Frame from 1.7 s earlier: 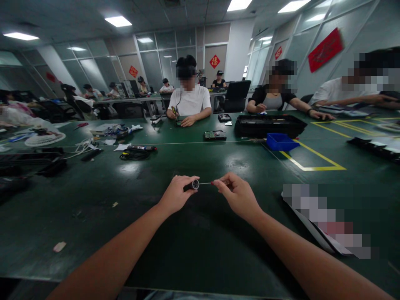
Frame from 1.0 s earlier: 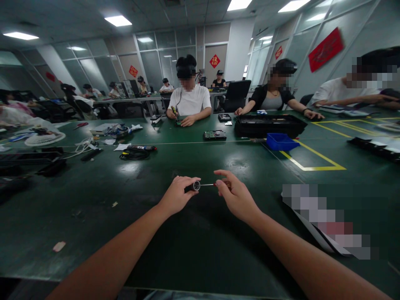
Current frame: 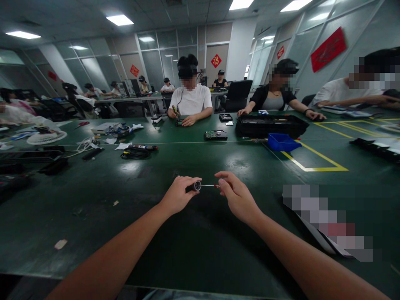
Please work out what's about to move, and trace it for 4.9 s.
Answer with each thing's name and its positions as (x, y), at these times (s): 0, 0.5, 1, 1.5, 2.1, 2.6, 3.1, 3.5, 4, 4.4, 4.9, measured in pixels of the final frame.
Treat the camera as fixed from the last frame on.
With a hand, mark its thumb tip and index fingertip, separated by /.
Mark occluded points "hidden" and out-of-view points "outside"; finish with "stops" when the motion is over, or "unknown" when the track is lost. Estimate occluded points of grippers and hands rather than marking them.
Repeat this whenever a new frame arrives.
black cylindrical device with silver rim: (194, 187) (195, 186) (195, 186) (195, 187) (194, 183) (195, 187) (197, 189) (198, 190) (197, 190) (192, 179) (187, 177)
left hand: (197, 190)/(202, 180) (198, 191)/(203, 181) (198, 191)/(203, 179) (197, 191)/(203, 180) (197, 189)/(202, 177) (198, 191)/(203, 180) (199, 193)/(206, 181) (199, 194)/(206, 182) (199, 193)/(205, 183) (197, 184)/(199, 175) (196, 181)/(196, 181)
right hand: (219, 180)/(214, 178) (221, 176)/(216, 181) (221, 179)/(216, 176) (220, 180)/(215, 177) (223, 171)/(218, 175) (228, 170)/(224, 175) (222, 176)/(220, 179) stops

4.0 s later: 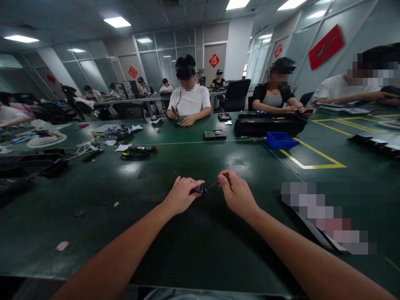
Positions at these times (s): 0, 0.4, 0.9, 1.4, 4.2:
black cylindrical device with silver rim: (197, 189) (192, 179) (186, 177) hidden (89, 168)
left hand: (199, 193)/(205, 182) (197, 183)/(198, 175) (196, 181)/(195, 180) (203, 185)/(202, 188) (95, 162)/(99, 157)

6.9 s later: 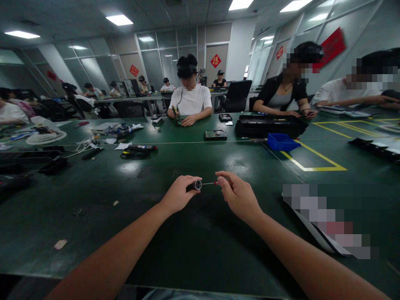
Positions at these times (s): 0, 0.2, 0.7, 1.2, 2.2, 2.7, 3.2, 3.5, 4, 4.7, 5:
right hand: (219, 178)/(214, 176) (220, 180)/(214, 172) (221, 178)/(214, 179) (227, 169)/(221, 174) (223, 172)/(221, 178) (219, 180)/(218, 181) (220, 180)/(214, 179) (221, 176)/(218, 177) (228, 168)/(225, 174) (224, 172)/(221, 174) (220, 174)/(220, 181)

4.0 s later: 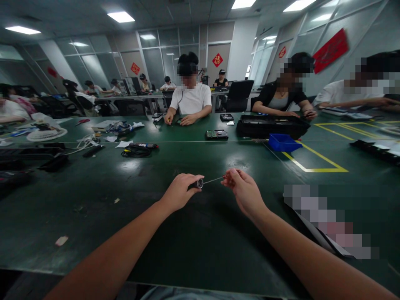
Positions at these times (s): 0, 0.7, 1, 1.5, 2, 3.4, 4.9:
right hand: (229, 167)/(226, 173) (226, 172)/(222, 173) (222, 173)/(222, 180) (221, 177)/(216, 180) (223, 176)/(218, 174) (228, 170)/(224, 172) (229, 169)/(223, 172)

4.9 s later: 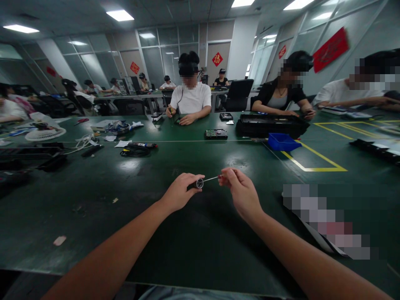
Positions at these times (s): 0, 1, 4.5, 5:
small red-handled screwdriver: (219, 176) (249, 161) (224, 173) (223, 170)
left hand: (200, 188)/(205, 177) (214, 188)/(211, 188) unknown
right hand: (228, 169)/(222, 172) (264, 157)/(254, 157) (233, 166)/(228, 168) (234, 162)/(227, 165)

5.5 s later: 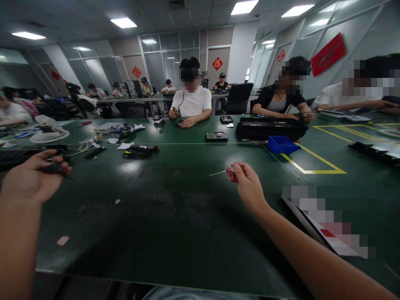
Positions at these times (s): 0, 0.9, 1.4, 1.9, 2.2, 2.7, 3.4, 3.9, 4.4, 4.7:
black cylindrical device with silver rim: (55, 168) (200, 192) (198, 185) (197, 184) (197, 183) (198, 184) (197, 185) (197, 183) (198, 187) (199, 188)
small red-handled screwdriver: (227, 170) (221, 186) (222, 177) (220, 181) (218, 181) (219, 184) (217, 184) (219, 178) stops
left hand: (68, 159)/(65, 153) (200, 197)/(208, 189) (201, 190)/(205, 179) (200, 189)/(204, 178) (200, 189)/(204, 178) (201, 189)/(204, 179) (200, 190)/(204, 180) (200, 187)/(205, 177) (200, 191)/(206, 183) (202, 192)/(207, 182)
right hand: (234, 164)/(229, 166) (224, 174)/(223, 182) (231, 170)/(226, 172) (223, 175)/(227, 186) (221, 180)/(222, 182) (224, 180)/(216, 180) (222, 179)/(218, 184) (228, 172)/(223, 175) (232, 170)/(228, 174) (227, 173)/(223, 176)

